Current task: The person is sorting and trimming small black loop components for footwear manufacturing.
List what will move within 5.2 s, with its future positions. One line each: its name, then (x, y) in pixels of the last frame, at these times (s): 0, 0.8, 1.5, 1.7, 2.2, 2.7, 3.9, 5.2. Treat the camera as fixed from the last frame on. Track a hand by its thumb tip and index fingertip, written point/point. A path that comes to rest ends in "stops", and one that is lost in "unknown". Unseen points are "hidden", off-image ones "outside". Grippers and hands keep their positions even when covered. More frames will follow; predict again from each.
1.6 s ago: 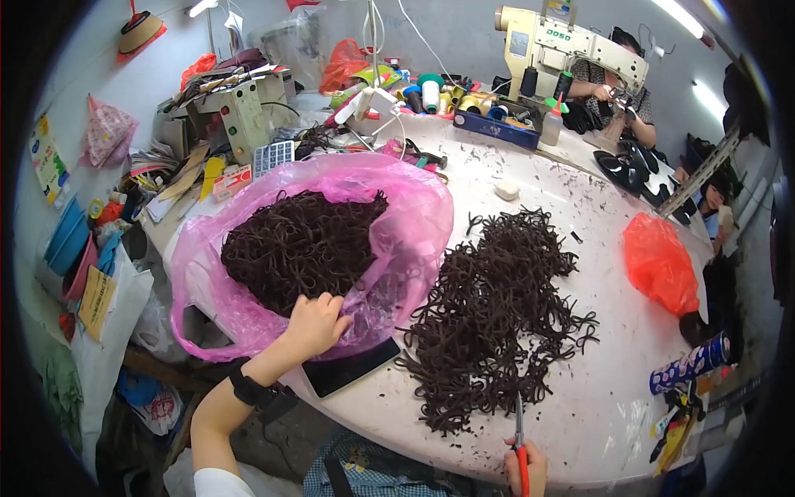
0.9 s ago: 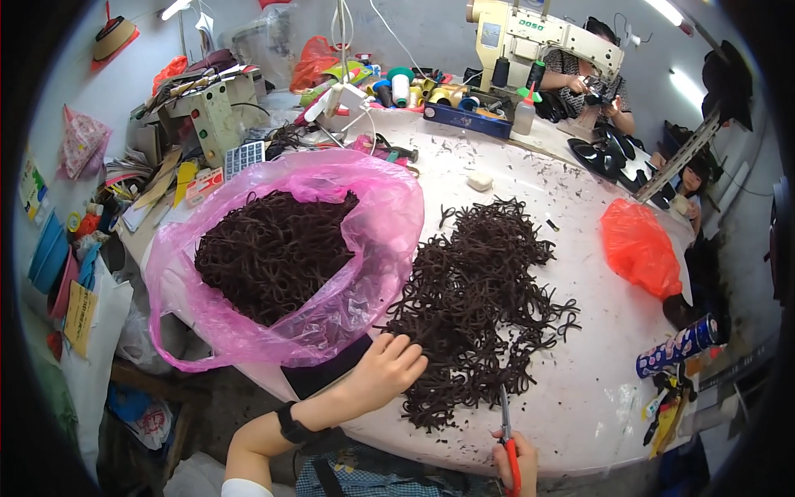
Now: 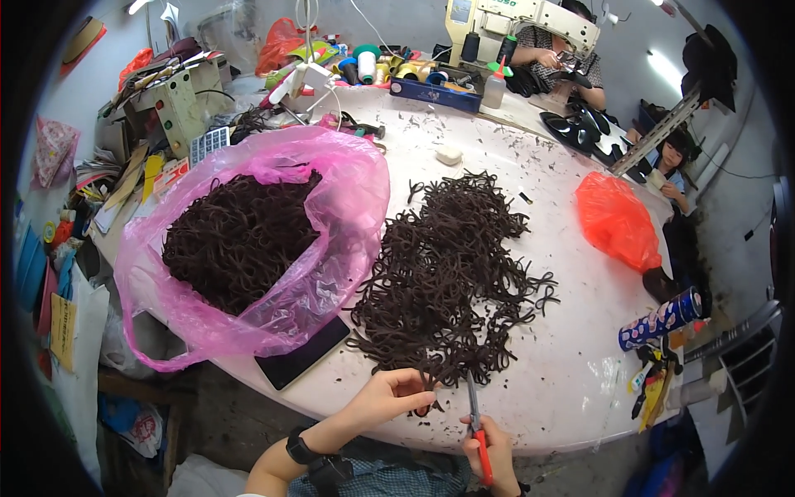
red-handled scissors: (477, 426) (463, 428) (462, 432) (463, 433) (461, 442) (455, 442) (477, 426) (464, 438)
small black cord loop: (429, 396) (434, 408) (432, 412) (433, 413) (407, 389) (408, 390) hidden hidden
small black cord loop: hidden hidden hidden hidden hidden hidden (390, 378) (416, 413)
left hand: (431, 397)/(437, 386) (434, 406)/(435, 408) (433, 407)/(433, 411) (434, 409)/(433, 415) (410, 386)/(414, 382) (409, 386)/(414, 382) (381, 381)/(386, 372) (415, 405)/(421, 405)
right hand: (463, 432)/(467, 422) (450, 437)/(452, 420) (449, 443)/(452, 425) (450, 444)/(452, 427) (453, 451)/(450, 436) (444, 454)/(443, 439) (459, 435)/(469, 422) (451, 452)/(453, 435)

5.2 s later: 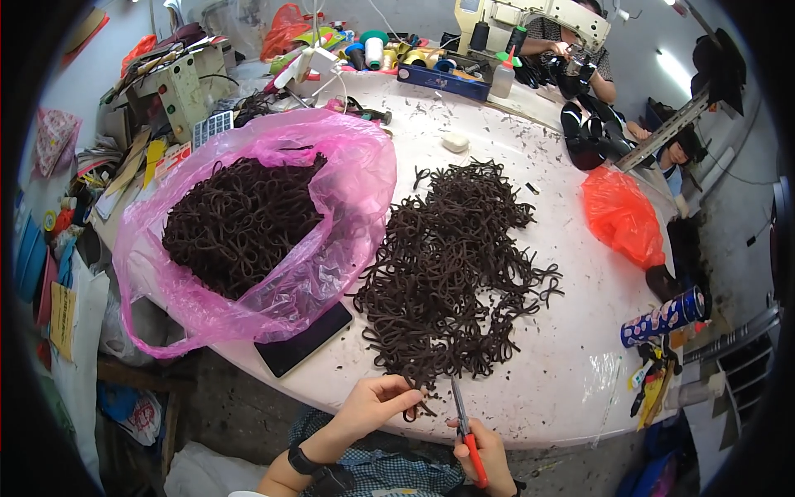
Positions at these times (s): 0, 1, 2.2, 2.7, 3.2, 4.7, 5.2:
red-handled scissors: (466, 430) (453, 440) (483, 417) (475, 430) (458, 437) (455, 437) (466, 432)
small black cord loop: hidden hidden hidden (418, 376) (423, 380) (423, 386) (426, 398)
left hand: (417, 395)/(422, 395) (414, 388)/(417, 381) (427, 361)/(421, 354) (399, 382)/(416, 368) (415, 376)/(418, 366) (418, 379)/(415, 368) (428, 398)/(423, 366)
right hand: (452, 444)/(453, 426) (443, 452)/(448, 437) (475, 425)/(470, 417) (462, 438)/(462, 424) (450, 444)/(447, 433) (445, 449)/(442, 432) (455, 441)/(454, 424)

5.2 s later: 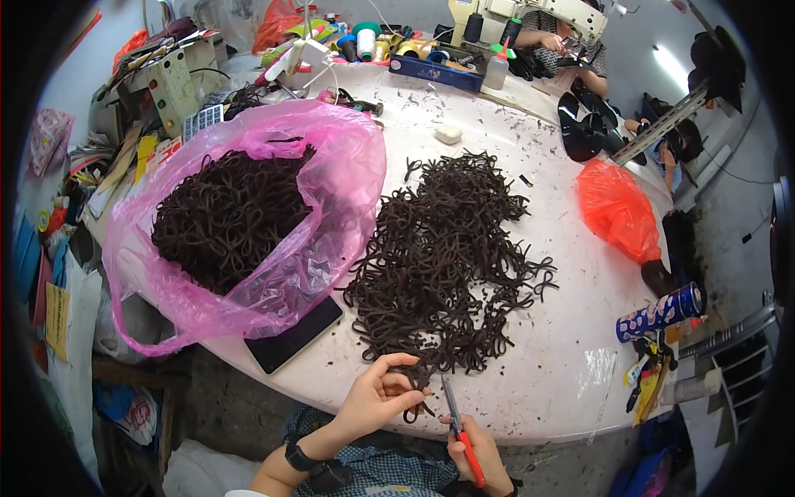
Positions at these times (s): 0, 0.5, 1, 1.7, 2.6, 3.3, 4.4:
red-handled scissors: (458, 429) (456, 425) (485, 406) (485, 394) (459, 430) (459, 430) (481, 406)
small black cord loop: (417, 395) (425, 398) (384, 364) hidden hidden hidden hidden
small black cord loop: hidden hidden hidden hidden (410, 372) (408, 370) (390, 362)
left hand: (419, 395)/(414, 362) (425, 403)/(422, 367) (387, 375)/(381, 348) (411, 371)/(414, 361) (404, 367)/(407, 349) (408, 377)/(407, 346) (394, 379)/(394, 359)
right hand: (447, 438)/(447, 421) (445, 438)/(442, 421) (478, 414)/(469, 403) (476, 403)/(471, 395) (447, 442)/(447, 420) (448, 443)/(451, 424) (468, 414)/(468, 402)

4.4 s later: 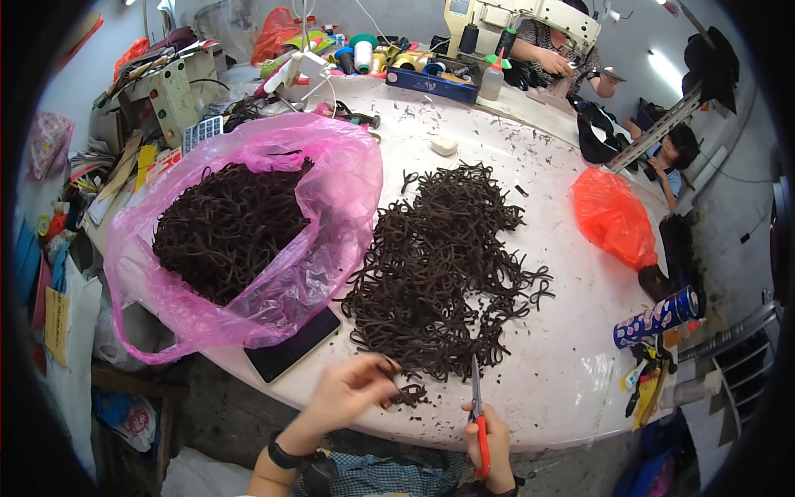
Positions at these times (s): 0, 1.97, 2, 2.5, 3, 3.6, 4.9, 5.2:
red-handled scissors: (478, 414) (449, 435) (450, 435) (449, 435) (460, 435) (448, 444) (474, 419) (475, 418)
small black cord loop: hidden (418, 416) (419, 416) (422, 421) (416, 414) (406, 393) hidden hidden
left hand: (391, 387)/(392, 368) (424, 413)/(425, 408) (424, 413)/(425, 409) (426, 420)/(429, 412) (419, 415)/(422, 408) (412, 393)/(406, 378) (297, 295)/(282, 259) (420, 352)/(417, 346)
right hand: (465, 422)/(466, 410) (434, 451)/(443, 423) (434, 451)/(443, 423) (434, 450)/(441, 423) (444, 448)/(449, 429) (436, 455)/(443, 441) (459, 427)/(466, 416) (460, 426)/(464, 416)

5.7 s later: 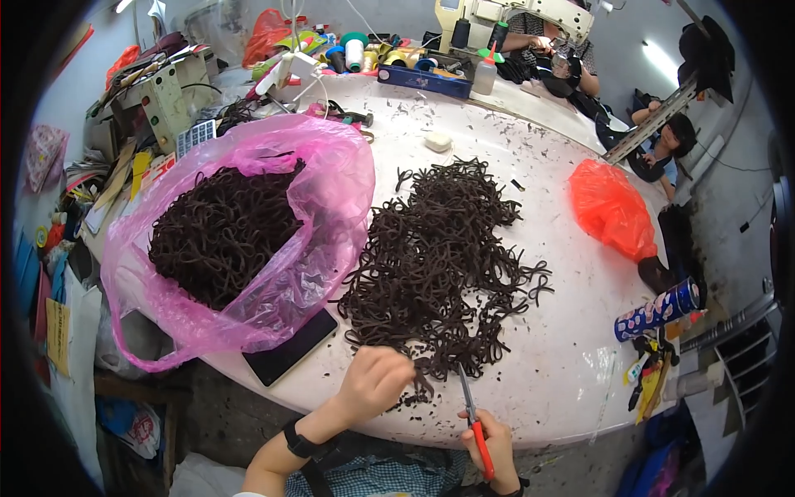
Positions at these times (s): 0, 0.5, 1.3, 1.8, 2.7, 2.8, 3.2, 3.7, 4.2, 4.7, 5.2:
red-handled scissors: (473, 419) (464, 430) (479, 418) (460, 440) (452, 444) (458, 442) (456, 434) (455, 434) (478, 414) stops
small black cord loop: (416, 380) (426, 429) (441, 419) (400, 390) (400, 390) (402, 393) (422, 411) (425, 412) (294, 307) hidden hidden
left hand: (406, 375)/(408, 368) (413, 422)/(417, 426) (434, 416)/(435, 419) (404, 390)/(406, 384) (408, 388)/(406, 385) (409, 391)/(408, 387) (426, 413)/(427, 408) (431, 414)/(430, 413) (306, 321)/(304, 297) (402, 360)/(404, 355) (397, 371)/(402, 366)
right hand: (457, 426)/(464, 416) (445, 443)/(447, 423) (452, 427)/(462, 407) (451, 450)/(447, 430) (439, 453)/(445, 443) (445, 451)/(449, 441) (443, 446)/(445, 427) (441, 446)/(445, 428) (474, 417)/(463, 413) (470, 416)/(460, 412) (467, 418)/(461, 413)

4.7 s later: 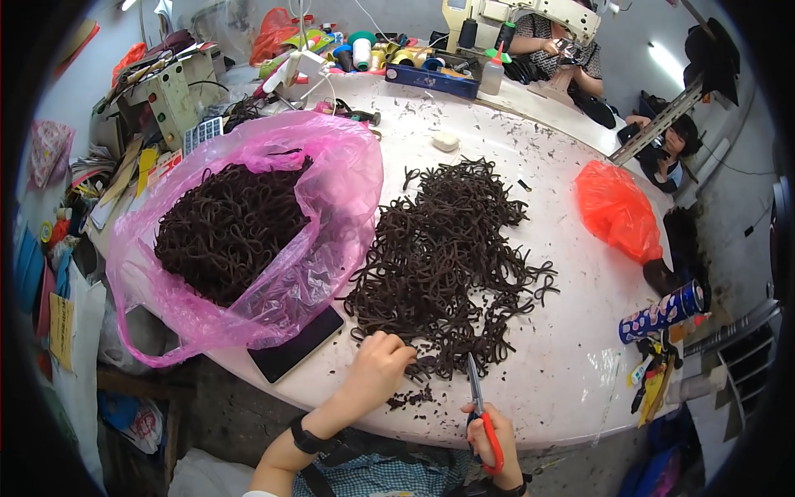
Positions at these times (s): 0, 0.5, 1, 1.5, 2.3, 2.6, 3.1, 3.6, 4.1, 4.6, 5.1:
red-handled scissors: (479, 411) (481, 411) (478, 415) (476, 415) (475, 418) (473, 431) (466, 428) (467, 428) (465, 433) (451, 438) (473, 428)
small black cord loop: hidden (408, 369) (424, 395) (420, 392) (421, 388) (424, 397) (438, 401) (440, 401) (423, 387) (411, 383) (400, 378)
left hand: (408, 358)/(411, 353) (403, 369)/(408, 364) (419, 395)/(418, 388) (417, 387)/(415, 383) (422, 391)/(411, 390) (423, 401)/(411, 399) (435, 410)/(427, 409) (437, 410)/(428, 409) (420, 389)/(409, 389) unknown
right hand: (475, 414)/(465, 411) (472, 416)/(466, 412) (465, 422)/(465, 413) (464, 424)/(464, 413) (461, 427)/(464, 415) (457, 441)/(461, 426) (452, 437)/(456, 421) (455, 436)/(455, 421) (454, 439)/(458, 434) (433, 452)/(439, 432) (460, 438)/(461, 424)

